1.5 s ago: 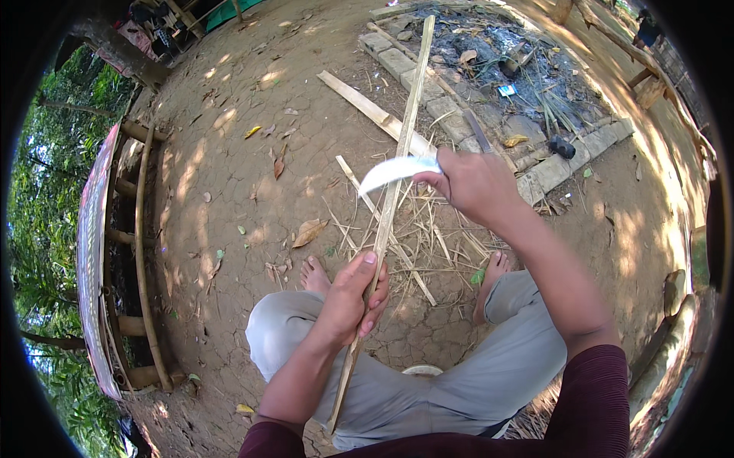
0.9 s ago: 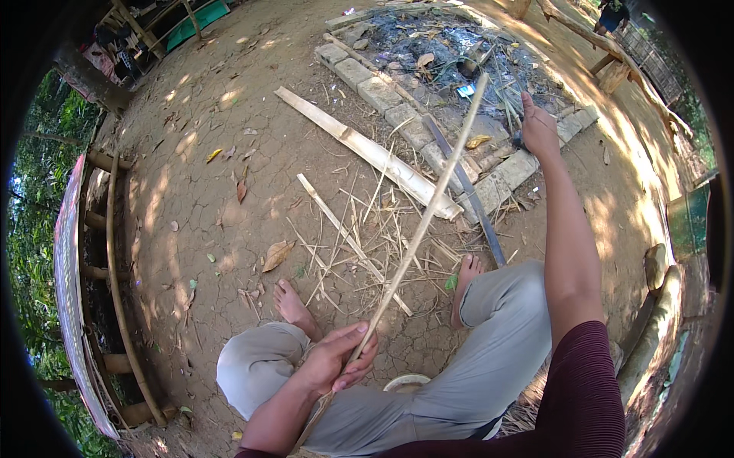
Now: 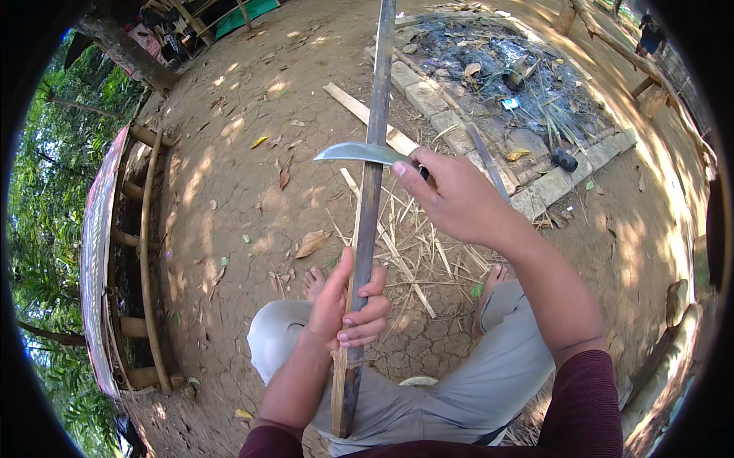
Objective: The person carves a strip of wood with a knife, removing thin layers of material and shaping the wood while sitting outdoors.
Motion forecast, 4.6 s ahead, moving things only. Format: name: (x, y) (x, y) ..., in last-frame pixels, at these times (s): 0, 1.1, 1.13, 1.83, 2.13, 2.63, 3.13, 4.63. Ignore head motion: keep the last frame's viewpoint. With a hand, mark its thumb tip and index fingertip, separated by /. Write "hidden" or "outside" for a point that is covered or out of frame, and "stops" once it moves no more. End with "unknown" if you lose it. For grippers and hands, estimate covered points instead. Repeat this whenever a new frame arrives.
long bamboo strip with dark outer side: (367, 212) (395, 246) (392, 246) (402, 244) (389, 225) (389, 220) (425, 235) (311, 227)
curved carving knife: (390, 156) (447, 131) (445, 131) (448, 117) (476, 105) (428, 141) (524, 99) (401, 172)
left hand: (345, 249)/(360, 296) (380, 273)/(379, 307) (379, 274)/(377, 308) (386, 284)/(385, 309) (376, 275)/(374, 300) (386, 272)/(377, 290) (395, 295)/(386, 313) (308, 245)/(328, 263)
right hand: (398, 172)/(420, 183) (446, 148)/(462, 163) (453, 142)/(468, 157) (455, 122)/(468, 137) (478, 111)/(487, 130) (432, 152)/(447, 158) (527, 106)/(529, 125) (379, 183)/(403, 198)

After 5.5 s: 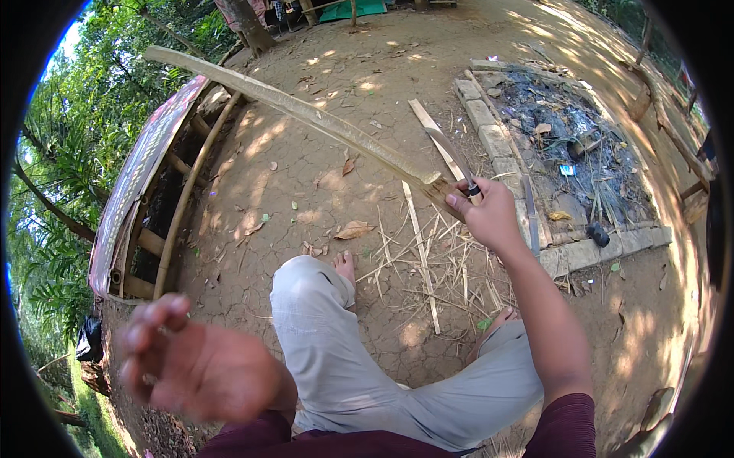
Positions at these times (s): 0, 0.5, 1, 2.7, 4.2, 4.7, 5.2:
long bamboo strip with dark outer side: (333, 126) (430, 69) (486, 106) (426, 76) (396, 140) (397, 152) (394, 159)
curved carving knife: (464, 173) (533, 166) (549, 174) (495, 168) (400, 180) (401, 197) (401, 203)
right hand: (450, 201)/(460, 193) (517, 180)/(524, 174) (538, 193)/(541, 189) (466, 178)/(468, 179) (388, 184)/(411, 195) (387, 203)/(413, 207) (387, 210)/(419, 208)

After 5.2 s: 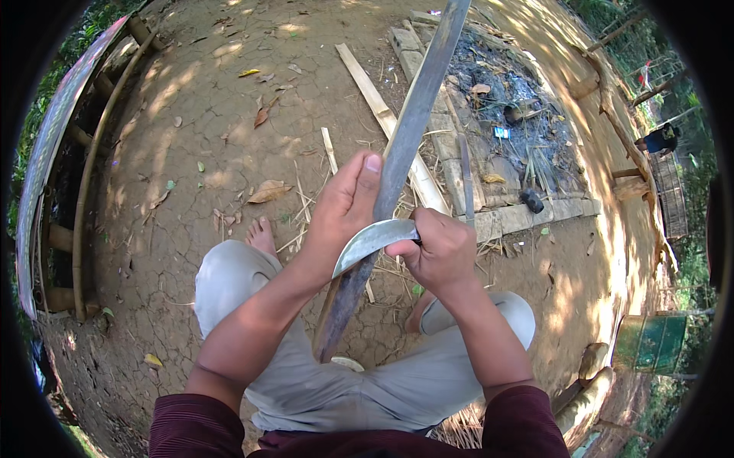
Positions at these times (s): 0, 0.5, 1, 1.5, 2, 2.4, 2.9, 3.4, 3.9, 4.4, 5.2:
long bamboo strip with dark outer side: (401, 155) (412, 162) (420, 194) (432, 201) (435, 231) (439, 216) (484, 225) (497, 264) (483, 249) (542, 182) (479, 192)
curved carving knife: (397, 230) (431, 189) (457, 173) (496, 130) (511, 137) (494, 140) (531, 133) (573, 155) (596, 176) (563, 241) (502, 158)
left hand: (375, 156)/(382, 189) (389, 166)/(397, 195) (401, 176)/(408, 205) (415, 201)/(419, 225) (411, 246)/(407, 265) (414, 228)/(409, 252) (454, 248)/(443, 268) (468, 289)/(447, 307) (441, 301)/(418, 318) (532, 191)/(520, 224) (457, 200)/(464, 236)
right hand: (377, 250)/(423, 236) (410, 208)/(447, 210) (445, 182)/(477, 194) (495, 141)/(512, 168) (513, 145)/(521, 175) (500, 149)/(501, 176) (534, 142)/(540, 161) (574, 168)/(570, 188) (600, 184)/(584, 203) (585, 257)/(560, 265) (495, 163)/(511, 177)

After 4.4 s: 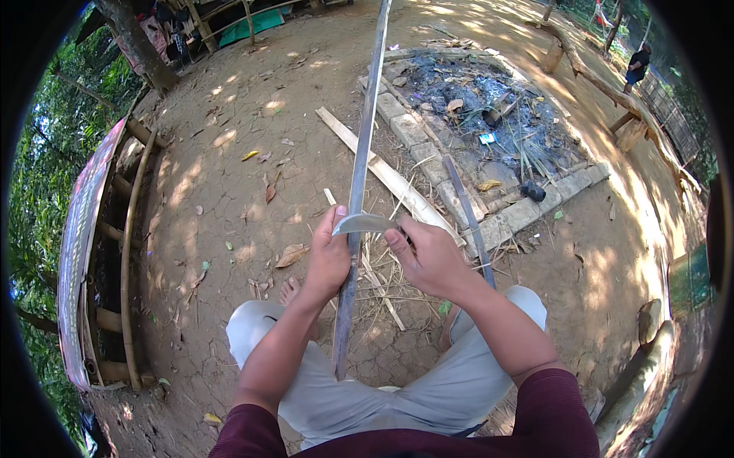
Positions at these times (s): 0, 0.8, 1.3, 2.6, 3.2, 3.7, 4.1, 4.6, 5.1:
long bamboo strip with dark outer side: (357, 197) (347, 215) (370, 235) (420, 252) (480, 211) (544, 228) (519, 233) (411, 232) (356, 201)
curved carving knife: (381, 224) (379, 184) (442, 143) (510, 153) (539, 124) (577, 171) (545, 193) (425, 212) (362, 211)
left hand: (343, 206)/(357, 225) (334, 224)/(344, 243) (351, 254)/(356, 274) (372, 284)/(372, 306) (441, 279)/(446, 309) (479, 315)/(489, 343) (500, 289)/(490, 300) (413, 231)/(426, 248) (358, 224)/(363, 236)
right hand: (390, 228)/(409, 239) (371, 191)/(393, 193) (451, 149)/(462, 160) (506, 160)/(513, 166) (544, 126)/(515, 151) (567, 163)/(558, 187) (533, 192)/(526, 232) (432, 220)/(444, 225) (365, 212)/(382, 209)

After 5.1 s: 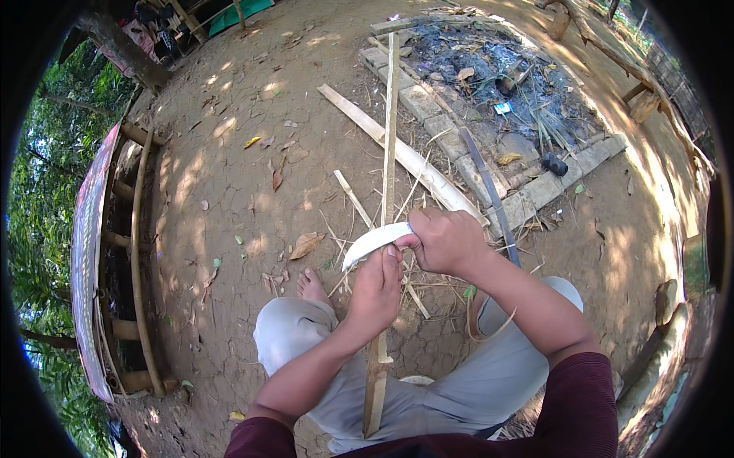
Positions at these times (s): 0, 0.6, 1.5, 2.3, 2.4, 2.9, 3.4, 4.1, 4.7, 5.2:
long bamboo strip with dark outer side: (387, 218) (374, 264) (354, 260) (333, 272) (328, 248) (329, 239) (322, 249) (305, 277) (296, 281) (306, 294)
curved carving knife: (396, 231) (416, 185) (410, 179) (359, 252) (358, 249) (353, 238) (349, 230) (327, 260) (316, 262) (334, 285)
left hand: (392, 251)/(399, 263) (377, 273)/(382, 287) (353, 259)/(371, 267) (329, 259)/(350, 262) (328, 256)/(346, 261) (332, 246)/(345, 251) (329, 250)/(339, 252) (314, 268)/(321, 276) (303, 279)/(314, 289) (311, 298)/(328, 312)
right hand: (401, 235)/(423, 227) (416, 189)/(439, 191) (418, 197)/(429, 194) (365, 262)/(378, 255) (366, 260)/(377, 253) (360, 252)/(367, 238) (356, 246)/(370, 241) (339, 276)/(361, 266) (334, 287)/(345, 267) (346, 306)/(369, 295)

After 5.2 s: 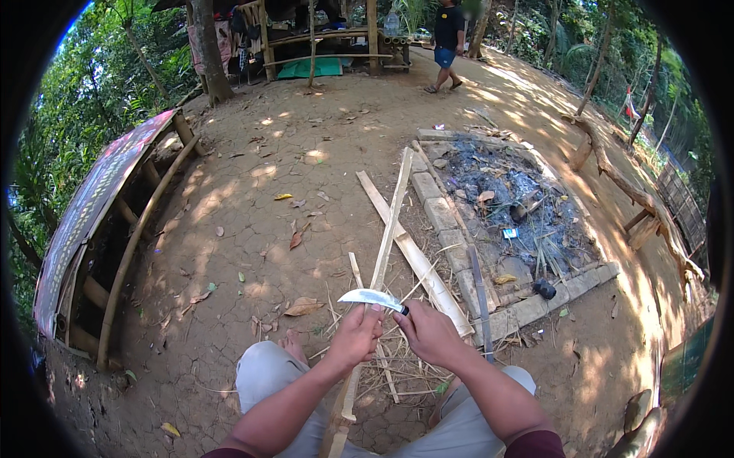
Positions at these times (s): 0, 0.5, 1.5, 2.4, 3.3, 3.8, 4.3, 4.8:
long bamboo strip with dark outer side: (370, 303) (393, 307) (428, 298) (413, 297) (411, 291) (405, 299) (405, 305) (407, 314)
curved carving knife: (390, 302) (411, 302) (475, 252) (442, 285) (416, 299) (437, 270) (420, 293) (434, 283)
left hand: (375, 306)/(379, 320) (398, 307)/(400, 320) (438, 303)/(436, 314) (413, 301)/(420, 316) (412, 303)/(414, 318) (411, 302)/(410, 318) (408, 306)/(408, 322) (414, 312)/(412, 326)
right hand: (397, 315)/(408, 316) (422, 314)/(426, 302) (480, 276)/(484, 268) (452, 308)/(460, 304) (420, 307)/(439, 304) (438, 280)/(457, 277) (426, 302)/(441, 307) (435, 289)/(453, 285)

